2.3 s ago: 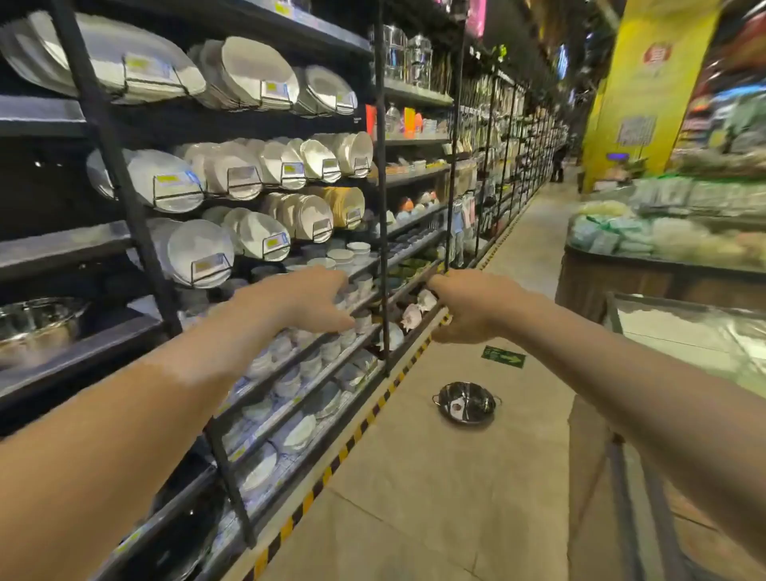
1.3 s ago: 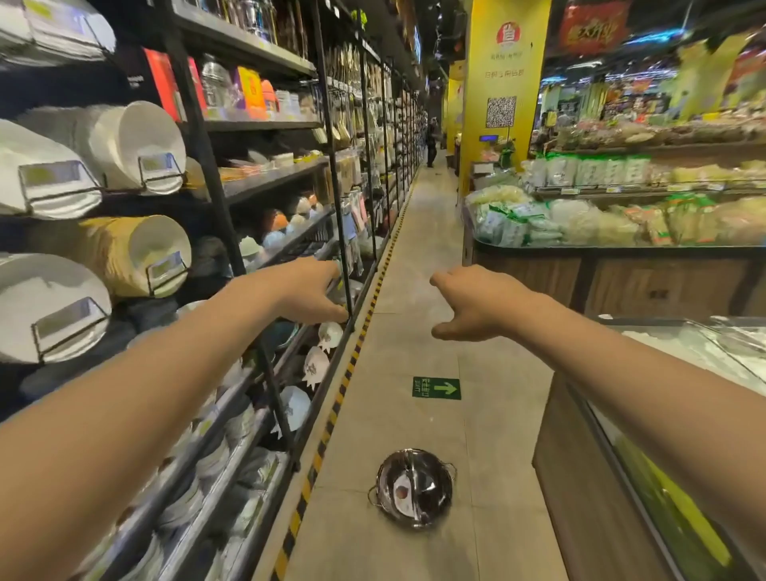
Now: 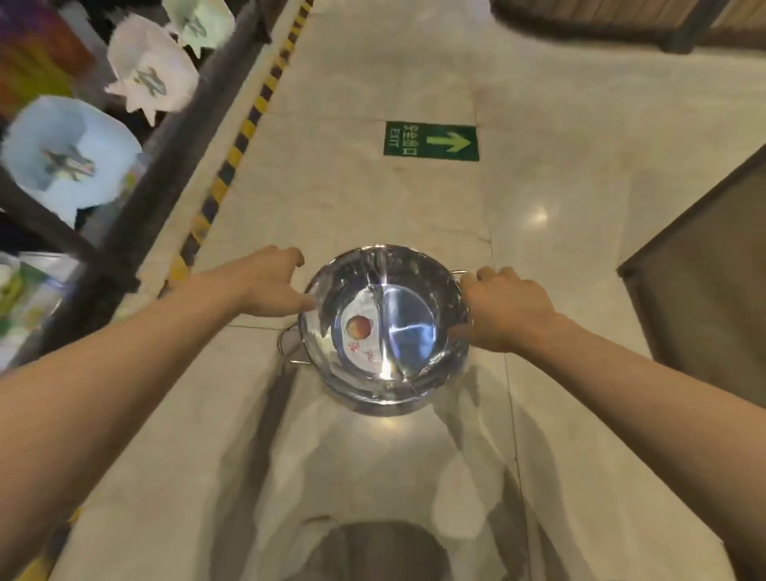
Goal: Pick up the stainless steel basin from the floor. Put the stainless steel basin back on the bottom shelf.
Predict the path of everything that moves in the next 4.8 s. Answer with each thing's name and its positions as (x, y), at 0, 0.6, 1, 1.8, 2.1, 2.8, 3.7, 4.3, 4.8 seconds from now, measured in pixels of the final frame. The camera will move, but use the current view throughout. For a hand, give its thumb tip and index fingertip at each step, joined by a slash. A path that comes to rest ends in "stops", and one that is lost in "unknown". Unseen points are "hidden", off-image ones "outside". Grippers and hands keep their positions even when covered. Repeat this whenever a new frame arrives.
smaller divided stainless steel basin: (384, 325) (381, 323) (399, 289) hidden hidden hidden hidden hidden hidden
left hand: (325, 300)/(297, 262) (333, 345)/(300, 300) (346, 297)/(307, 256) unknown
right hand: (445, 326)/(467, 289) (435, 349)/(464, 308) (449, 294)/(500, 266) unknown

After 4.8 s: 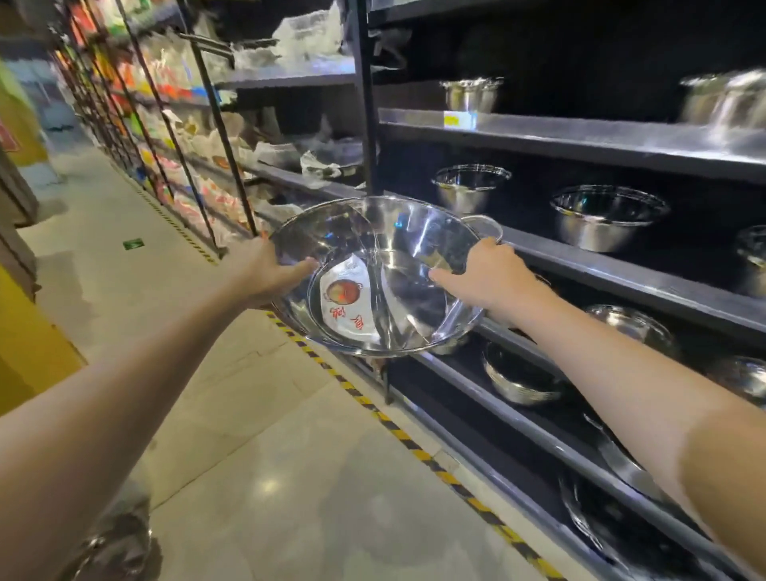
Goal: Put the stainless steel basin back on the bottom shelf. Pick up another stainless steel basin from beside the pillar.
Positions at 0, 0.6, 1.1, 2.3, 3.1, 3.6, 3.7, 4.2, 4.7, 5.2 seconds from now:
smaller divided stainless steel basin: (379, 276) (547, 272) (535, 378) (503, 449) (502, 439) (507, 430) (506, 429) (491, 420) stops
left hand: (320, 262)/(296, 277) (494, 233)/(471, 235) (498, 337)/(480, 331) (482, 431)/(473, 425) (483, 467)/(482, 459) (490, 448)/(487, 440) (487, 451)/(490, 439) (451, 427)/(451, 414) (422, 290)/(419, 279) (253, 233)/(246, 218)
right hand: (430, 267)/(481, 265) (616, 278)/(672, 305) (589, 406)/(661, 426) (525, 466)/(548, 479) (503, 474)/(533, 466) (508, 458)/(536, 464) (510, 461)/(536, 463) (499, 457)/(522, 456) (477, 310)/(500, 301) (331, 233)/(346, 212)

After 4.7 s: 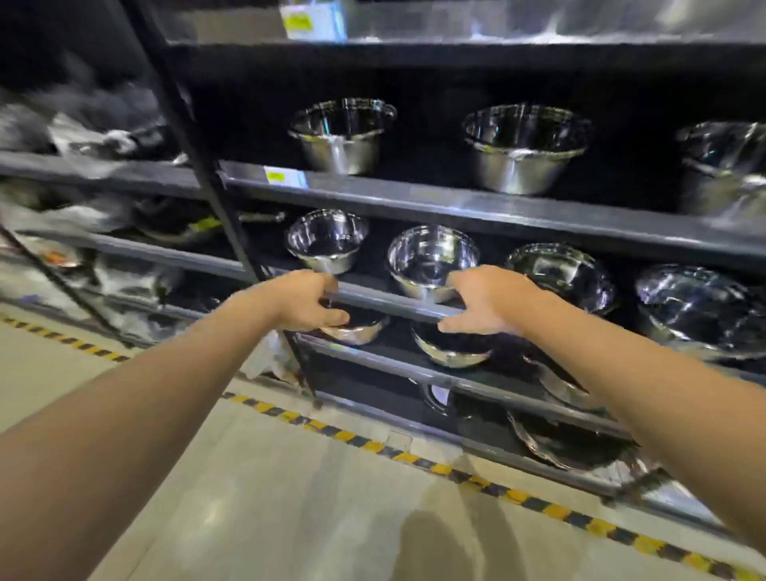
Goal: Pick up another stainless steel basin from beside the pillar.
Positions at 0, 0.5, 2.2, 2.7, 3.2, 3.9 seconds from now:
left hand: (349, 316)/(333, 295) outside outside outside outside outside
right hand: (439, 323)/(459, 297) (149, 282)/(167, 226) outside outside outside outside

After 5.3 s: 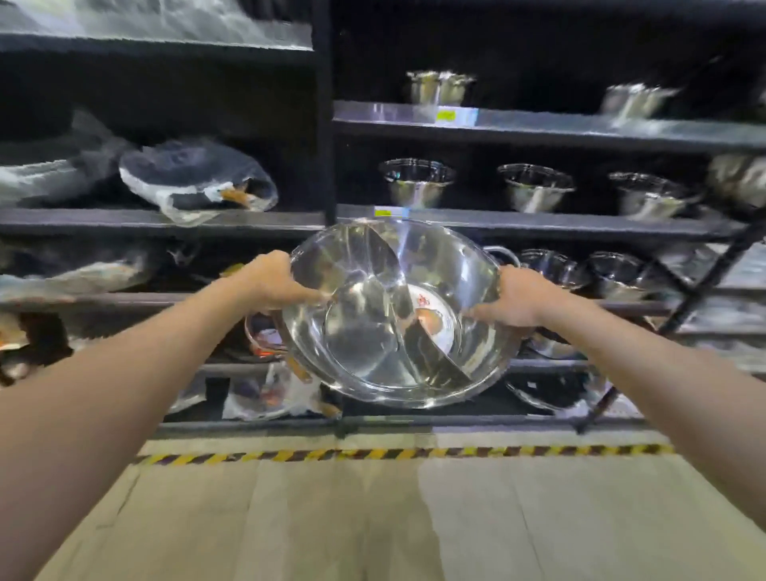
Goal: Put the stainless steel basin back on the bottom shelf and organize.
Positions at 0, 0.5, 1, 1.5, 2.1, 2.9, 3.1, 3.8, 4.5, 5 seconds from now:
larger divided stainless steel basin: (395, 311) (489, 375) (415, 443) (393, 421) (391, 410) (388, 397) (386, 389) (384, 383) stops
left hand: (330, 300)/(301, 291) (441, 357)/(415, 351) (386, 433)/(371, 434) (371, 417)/(349, 412) (371, 408)/(358, 400) (382, 417)/(364, 411) (380, 409)/(363, 404) (375, 413)/(369, 403) (373, 416)/(366, 401) (385, 409)/(375, 404)
right hand: (463, 313)/(492, 299) (544, 378)/(565, 374) (447, 444)/(462, 439) (416, 417)/(430, 409) (414, 407)/(424, 399) (407, 418)/(413, 407) (404, 412)/(411, 401) (408, 408)/(412, 393) (394, 421)/(397, 400) (438, 403)/(441, 393)

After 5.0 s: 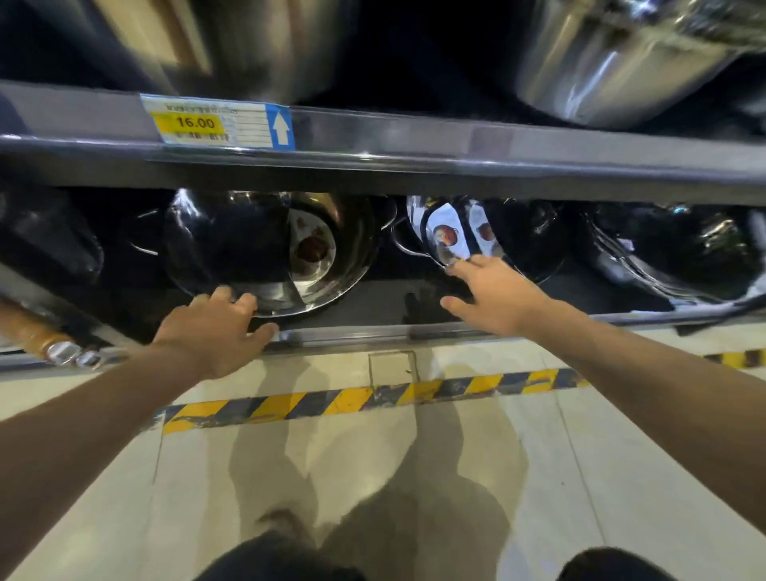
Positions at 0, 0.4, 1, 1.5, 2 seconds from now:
smaller divided stainless steel basin: (485, 237) (485, 237) (485, 237) (501, 240) (509, 237)
left hand: (275, 322)/(249, 304) (367, 312)/(344, 298) (473, 307)/(463, 272) (468, 290)/(448, 275) (465, 289)/(444, 260)
right hand: (444, 300)/(451, 269) (538, 320)/(552, 290) (536, 308)/(536, 267) (531, 297)/(539, 281) (544, 292)/(563, 259)

